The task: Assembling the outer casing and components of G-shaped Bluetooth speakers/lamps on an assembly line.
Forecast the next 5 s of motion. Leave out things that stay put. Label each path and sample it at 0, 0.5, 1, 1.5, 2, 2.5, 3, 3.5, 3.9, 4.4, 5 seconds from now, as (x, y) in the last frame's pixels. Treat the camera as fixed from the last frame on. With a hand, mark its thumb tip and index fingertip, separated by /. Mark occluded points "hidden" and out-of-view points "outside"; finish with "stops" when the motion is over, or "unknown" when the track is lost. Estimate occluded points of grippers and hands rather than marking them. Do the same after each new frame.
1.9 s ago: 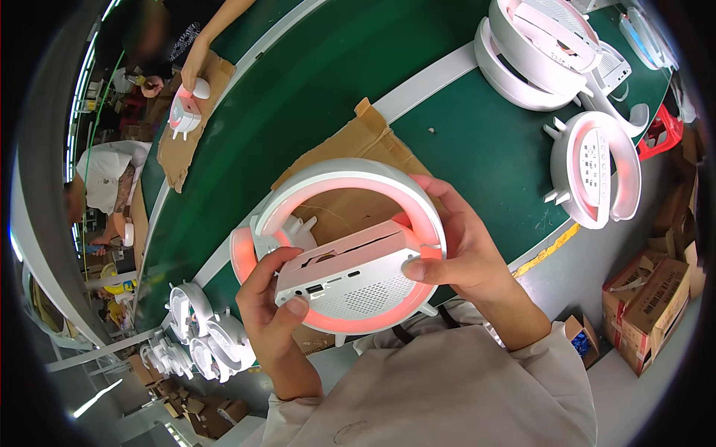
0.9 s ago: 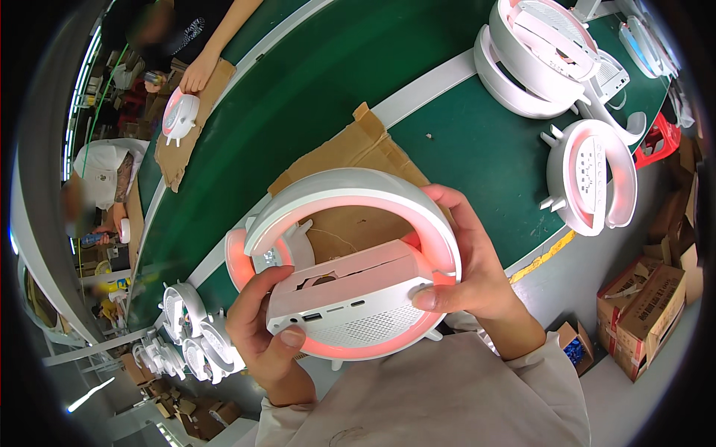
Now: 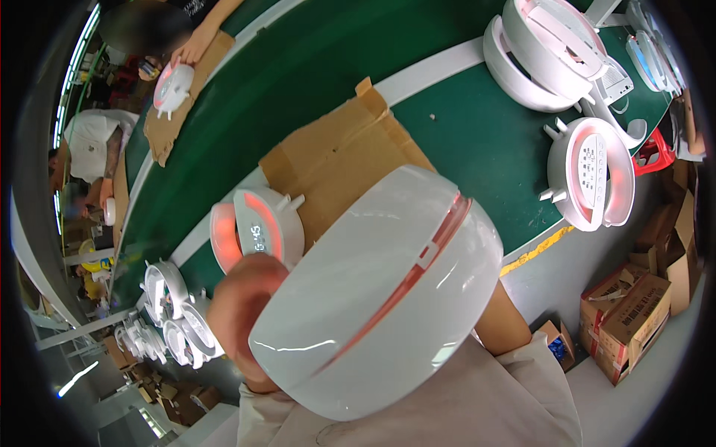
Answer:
white G-shaped lamp with pink light: (375, 291) (449, 294) (472, 280) (521, 288) (395, 181) (252, 16) outside stops
white G-shaped lamp with clock display: (257, 229) (257, 229) (257, 229) (257, 229) (257, 229) (257, 229) (225, 264) (205, 320) (196, 351) (268, 134) outside
left hand: (308, 299)/(288, 254) (415, 247)/(388, 255) (391, 228)/(372, 242) (418, 223)/(394, 246) (337, 269)/(327, 195) (234, 35)/(255, 40) (234, 214)/(232, 187) (218, 237)/(204, 219) (227, 261)/(187, 245) (221, 138)/(246, 126) (323, 4)/outside
right hand: (441, 281)/(403, 188) (452, 223)/(411, 180) (459, 191)/(431, 172) (464, 200)/(439, 191) (470, 189)/(438, 150) (375, 212)/(364, 196) (379, 210)/(369, 200) (335, 243)/(336, 188) (305, 309)/(282, 247) (361, 70)/(337, 88) (313, 117)/(310, 118)

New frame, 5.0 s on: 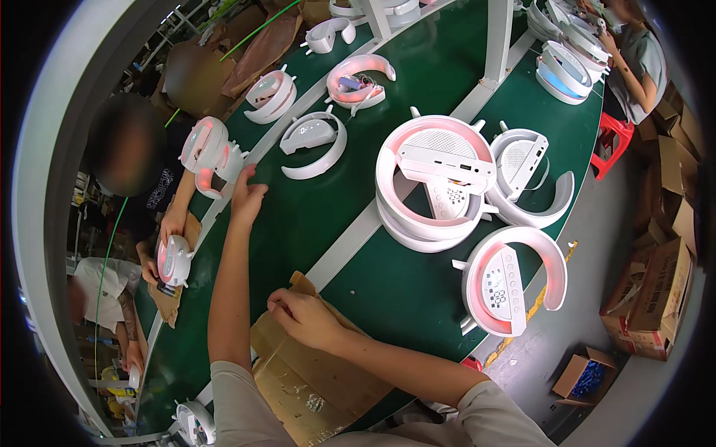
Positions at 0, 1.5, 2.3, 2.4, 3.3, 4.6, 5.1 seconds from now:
G-shaped lamp body with pink light and battery: (359, 83) (294, 141) (177, 408) (169, 408) (182, 408) (201, 361) (196, 347)
white G-shaped front casing with display: (312, 143) (255, 218) (196, 379) (200, 386) (224, 388) (194, 355) (199, 350)
left hand: (263, 184)/(253, 167) (288, 221)/(260, 196) (244, 381)/(229, 355) (243, 387)/(228, 361) (164, 330)/(183, 339) (224, 369)/(218, 330) (250, 383)/(211, 304)
right hand: (274, 306)/(274, 304) (295, 167)/(315, 141) (225, 304)/(221, 313) (223, 318)/(219, 316) (230, 342)/(236, 347) (241, 263)/(226, 288) (240, 248)/(221, 277)

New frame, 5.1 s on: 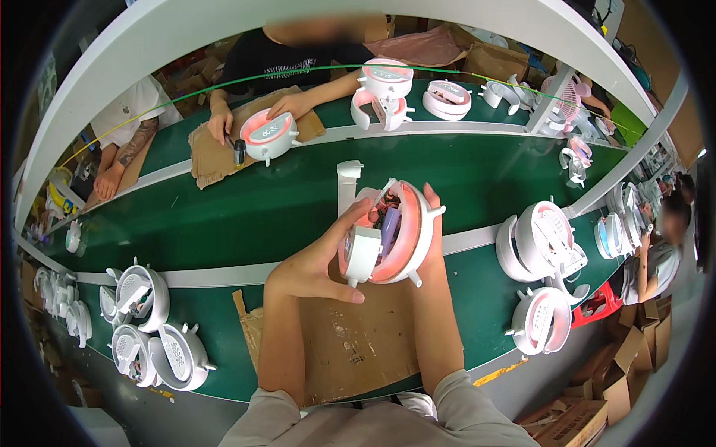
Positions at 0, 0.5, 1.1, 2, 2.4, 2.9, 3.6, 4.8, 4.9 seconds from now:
G-shaped lamp body with pink light and battery: (399, 232) (419, 229) (419, 239) (426, 226) (424, 229) (417, 223) (434, 216) (443, 228) (446, 230)
white G-shaped front casing with display: (358, 237) (354, 221) (289, 201) (358, 226) (375, 227) (378, 224) (382, 227) (406, 262) (411, 273)
left hand: (362, 300)/(364, 206) (372, 280)/(353, 202) (317, 232)/(280, 187) (387, 280)/(348, 217) (394, 284)/(360, 205) (395, 275)/(361, 199) (387, 299)/(399, 262) (417, 312)/(434, 299) (419, 314)/(440, 307)
right hand: (433, 188)/(397, 194) (462, 197)/(416, 191) (455, 220)/(417, 201) (474, 214)/(435, 184) (446, 223)/(415, 182) (423, 224)/(404, 176) (455, 343)/(468, 252) (494, 351)/(490, 278) (494, 352)/(490, 278)

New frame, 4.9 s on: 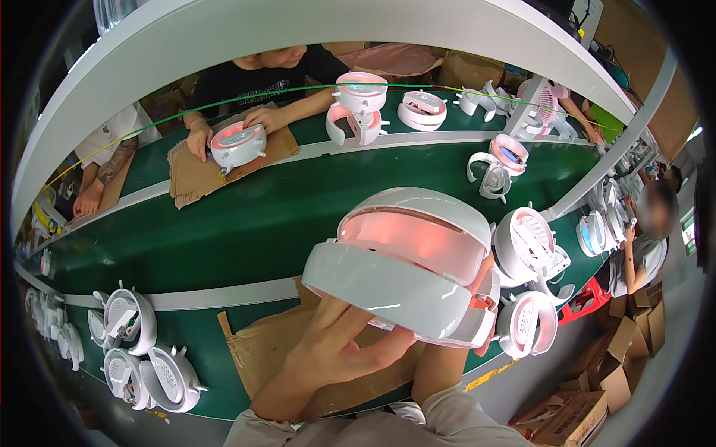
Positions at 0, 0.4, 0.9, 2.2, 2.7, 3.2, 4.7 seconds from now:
G-shaped lamp body with pink light and battery: (418, 246) (409, 249) (426, 265) (389, 248) (358, 198) (350, 205) (384, 255)
white G-shaped front casing with display: (386, 291) (381, 295) (366, 336) (396, 345) (352, 272) (319, 260) (386, 310)
left hand: (397, 329)/(416, 323) (394, 335)/(406, 312) (397, 347)/(385, 306) (331, 306)/(268, 232) (333, 276)/(292, 232) (329, 277)/(316, 242) (337, 278)/(304, 226)
right hand: (475, 362)/(466, 291) (477, 360)/(457, 294) (472, 369)/(468, 319) (457, 253)/(454, 202) (401, 305)/(431, 218) (352, 300)/(415, 222) (489, 230)/(442, 214)

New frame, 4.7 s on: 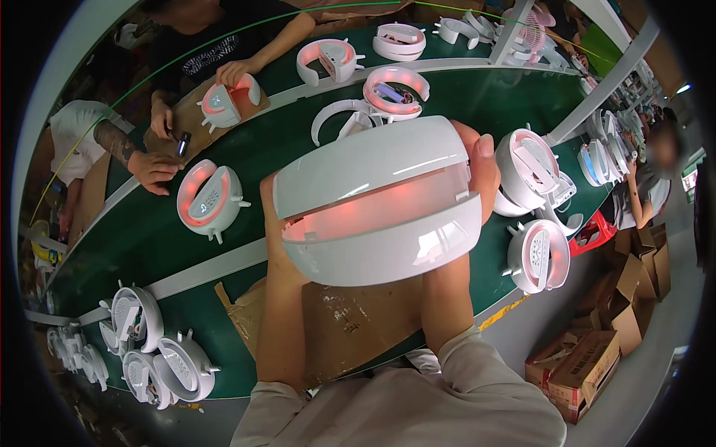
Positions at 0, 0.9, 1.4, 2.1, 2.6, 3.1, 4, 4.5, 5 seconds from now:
G-shaped lamp body with pink light and battery: (375, 184) (332, 232) (303, 224) (290, 228) (358, 231) (412, 233) (419, 254) (414, 331) (396, 384)
white G-shaped front casing with display: (386, 248) (330, 271) (297, 254) (283, 257) (348, 241) (410, 249) (415, 270) (404, 336) (371, 377)
G-shaped lamp body with pink light and battery: (395, 92) (395, 92) (395, 92) (395, 92) (395, 92) (284, 123) (291, 280) (303, 286) (303, 286)
white G-shaped front casing with display: (349, 123) (349, 123) (349, 123) (349, 123) (349, 123) (232, 168) (226, 292) (230, 311) (230, 311)
left hand: (327, 219)/(285, 170) (371, 244)/(339, 164) (327, 244)/(311, 175) (305, 215)/(315, 193) (453, 226)/(434, 187) (296, 164)/(270, 131) (263, 331)/(259, 302) (456, 353)/(458, 319) (436, 414)/(447, 384)
right hand: (492, 143)/(435, 131) (425, 225)/(360, 168) (359, 195)/(332, 179) (334, 193)/(322, 186) (418, 239)/(419, 212) (440, 253)/(455, 232) (443, 279)/(460, 237) (437, 386)/(472, 302) (466, 427)/(411, 416)

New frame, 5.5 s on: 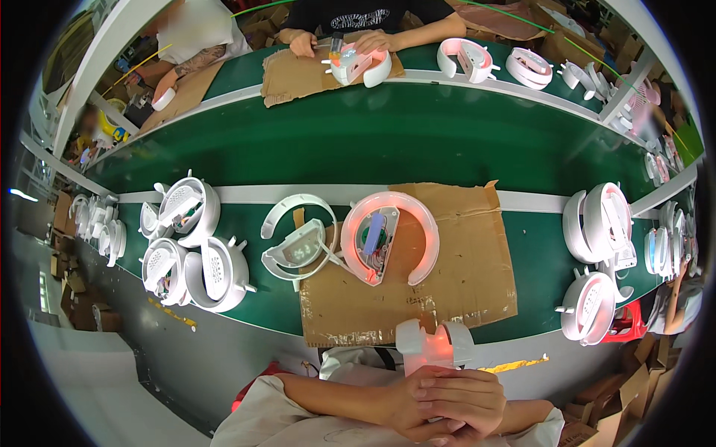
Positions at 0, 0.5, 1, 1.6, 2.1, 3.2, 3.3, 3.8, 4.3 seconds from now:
G-shaped lamp body with pink light and battery: (436, 363) (433, 367) (428, 353) (426, 389) (420, 402) (409, 399) (408, 400) (430, 399) (448, 329)
white G-shaped front casing with display: (416, 355) (416, 361) (411, 346) (416, 395) (410, 407) (399, 404) (397, 404) (418, 404) (441, 336)
left hand: (452, 425)/(474, 416) (462, 412)/(473, 404) (436, 413)/(461, 405) (414, 381)/(433, 348) (403, 390)/(432, 364) (423, 364)/(425, 377) (436, 369)/(432, 375) (454, 357)/(451, 359) (431, 267)/(434, 283)
right hand: (426, 442)/(428, 400) (434, 432)/(436, 392) (446, 349)/(441, 309) (434, 379)/(427, 339) (413, 392)/(415, 345) (425, 387)/(443, 314) (468, 370)/(465, 295) (478, 354)/(412, 321) (432, 377)/(479, 317)

